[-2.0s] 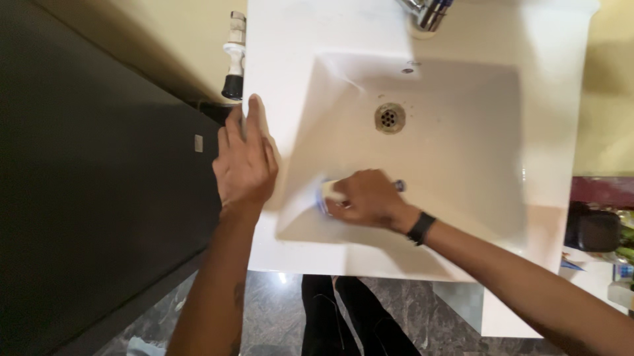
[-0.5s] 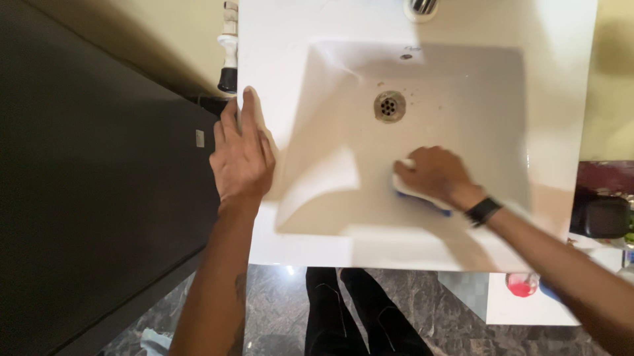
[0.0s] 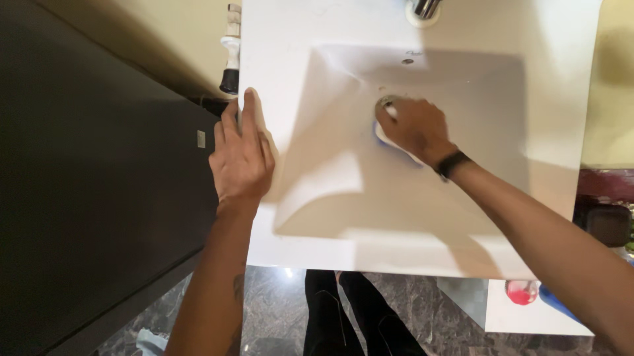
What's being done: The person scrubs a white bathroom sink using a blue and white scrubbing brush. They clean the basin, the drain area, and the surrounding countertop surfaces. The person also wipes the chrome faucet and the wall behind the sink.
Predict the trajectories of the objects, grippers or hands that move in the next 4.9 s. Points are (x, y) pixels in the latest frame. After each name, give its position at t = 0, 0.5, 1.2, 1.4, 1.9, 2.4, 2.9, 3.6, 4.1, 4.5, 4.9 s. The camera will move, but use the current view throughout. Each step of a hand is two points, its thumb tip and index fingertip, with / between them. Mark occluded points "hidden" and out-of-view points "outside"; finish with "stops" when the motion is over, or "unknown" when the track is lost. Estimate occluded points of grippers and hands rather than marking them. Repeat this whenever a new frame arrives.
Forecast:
blue and white scrubbing brush: (398, 136) (356, 143) (357, 154) (404, 198) (302, 211) (361, 98) (319, 199) (324, 211) (471, 217) (310, 228) (470, 216)
right hand: (379, 115)/(396, 123) (343, 121)/(364, 132) (341, 136)/(366, 148) (383, 180)/(406, 186) (297, 230)/(321, 224) (340, 119)/(363, 117) (303, 216)/(326, 215) (303, 189)/(320, 189) (430, 184)/(451, 193) (279, 210)/(293, 204) (433, 189)/(451, 192)

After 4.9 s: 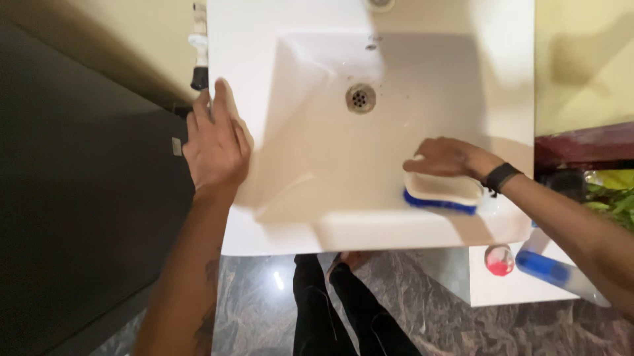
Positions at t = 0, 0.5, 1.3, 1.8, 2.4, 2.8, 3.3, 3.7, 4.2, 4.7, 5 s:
blue and white scrubbing brush: (440, 188) (343, 223) (265, 23) (248, 97) (317, 38) (262, 64) (241, 26) (365, 55) (413, 43) (471, 31) (507, 168)
left hand: (234, 126)/(218, 82) (237, 137)/(224, 103) (179, 193)/(178, 180) (237, 204)/(224, 190) (256, 191)/(234, 157) (255, 191)/(232, 156) (252, 191)/(228, 156) (249, 192)/(224, 156) (242, 190)/(221, 156) (243, 195)/(222, 166) (248, 198)/(228, 167)
right hand: (404, 167)/(421, 169) (296, 237)/(323, 246) (222, 5)/(257, 27) (194, 84)/(231, 100) outside/(316, 12) (221, 32)/(250, 59) (200, 4)/(226, 21) (331, 36)/(352, 51) (416, 4)/(418, 41) outside (525, 131)/(524, 144)

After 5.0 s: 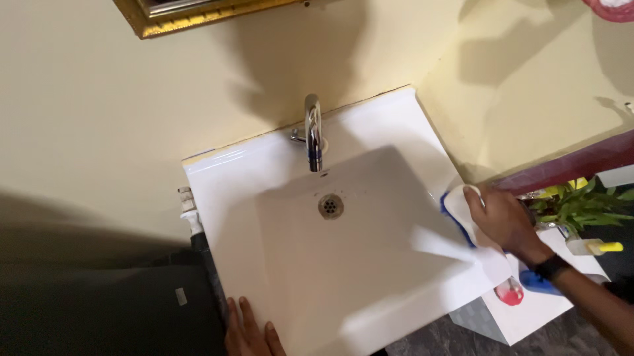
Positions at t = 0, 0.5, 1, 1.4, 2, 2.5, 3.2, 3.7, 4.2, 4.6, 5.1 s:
blue and white scrubbing brush: (467, 216) (409, 127) (439, 173) (459, 218) (411, 140) (453, 205) (436, 185) (447, 213) (422, 171) (446, 195) (453, 210)
left hand: (265, 323)/(240, 303) (260, 327)/(237, 309) (267, 328)/(242, 307) (268, 322)/(242, 300) (274, 304)/(252, 279) (259, 270)/(241, 247) (259, 269)/(240, 248) (257, 268)/(238, 249) (260, 267)/(241, 247) stops
right hand: (464, 185)/(470, 191) (403, 99)/(417, 113) (440, 138)/(451, 156) (458, 187)/(464, 191) (409, 104)/(421, 124) (448, 169)/(460, 178) (439, 160)/(454, 152) (452, 193)/(452, 172) (427, 153)/(426, 137) (452, 178)/(450, 160) (459, 191)/(456, 171)

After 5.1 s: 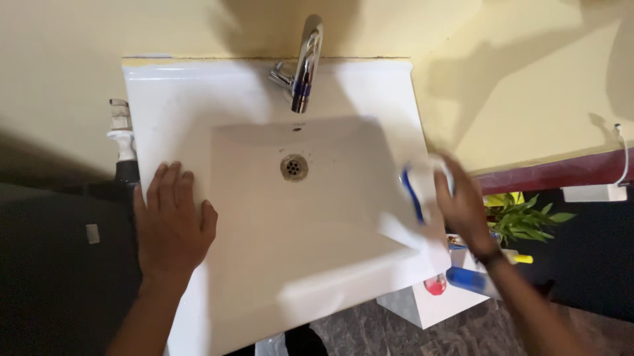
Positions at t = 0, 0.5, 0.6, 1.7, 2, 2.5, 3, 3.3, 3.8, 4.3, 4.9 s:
blue and white scrubbing brush: (424, 190) (401, 90) (403, 91) (455, 259) (417, 175) (454, 285) (432, 247) (461, 254) (295, 293) (383, 276) (428, 252)
right hand: (436, 171)/(438, 151) (416, 64)/(418, 53) (416, 57)/(416, 46) (469, 238)/(468, 221) (429, 156)/(432, 141) (470, 269)/(472, 251) (447, 230)/(450, 209) (474, 237)/(478, 222) (279, 301)/(275, 275) (385, 257)/(385, 236) (426, 231)/(427, 217)

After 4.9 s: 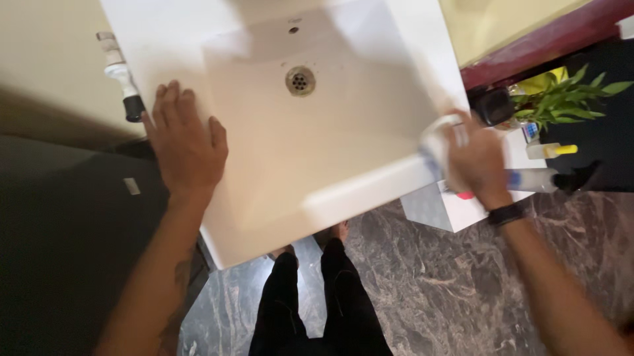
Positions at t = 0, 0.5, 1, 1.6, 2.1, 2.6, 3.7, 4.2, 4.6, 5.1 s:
blue and white scrubbing brush: (445, 151) (267, 222) (450, 151) (255, 245) (179, 113) (231, 191) outside (169, 67) (221, 43) (234, 33)
left hand: (214, 121)/(188, 92) (217, 123)/(192, 94) (218, 122)/(194, 94) (170, 127)/(166, 98) (91, 129)/(82, 103) (141, 195)/(139, 178) (262, 203)/(259, 188) (253, 199)/(254, 189) (251, 194)/(250, 184) (248, 195)/(248, 185)
right hand: (441, 128)/(443, 115) (254, 220)/(254, 197) (443, 123)/(445, 110) (230, 275)/(218, 251) (159, 102)/(146, 79) (212, 205)/(199, 191) outside (148, 45)/(134, 31) (196, 13)/outside (220, 17)/outside

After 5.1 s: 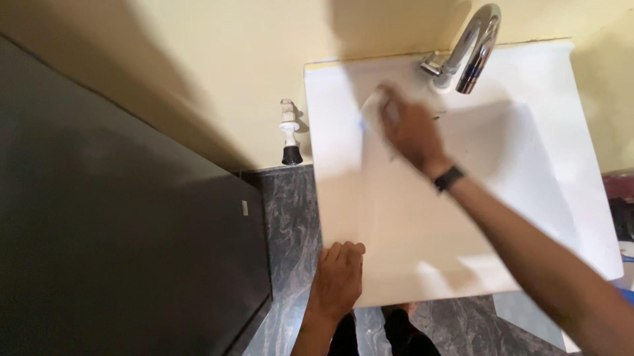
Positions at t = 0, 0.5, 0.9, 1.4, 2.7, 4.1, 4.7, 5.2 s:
blue and white scrubbing brush: (381, 122) (373, 129) (380, 222) (379, 227) (385, 240) (476, 202) (384, 239) (456, 207)
left hand: (360, 259)/(362, 250) (360, 262)/(363, 253) (362, 264)/(363, 261) (360, 266)/(360, 264) (356, 260)/(356, 255) (338, 242)/(339, 234) (334, 241)/(336, 223) (333, 236)/(335, 221)
right hand: (375, 110)/(375, 90) (383, 118)/(384, 98) (393, 209)/(393, 207) (373, 219)/(384, 231) (382, 260)/(394, 248) (444, 198)/(464, 199) (384, 263)/(383, 251) (425, 199)/(443, 193)

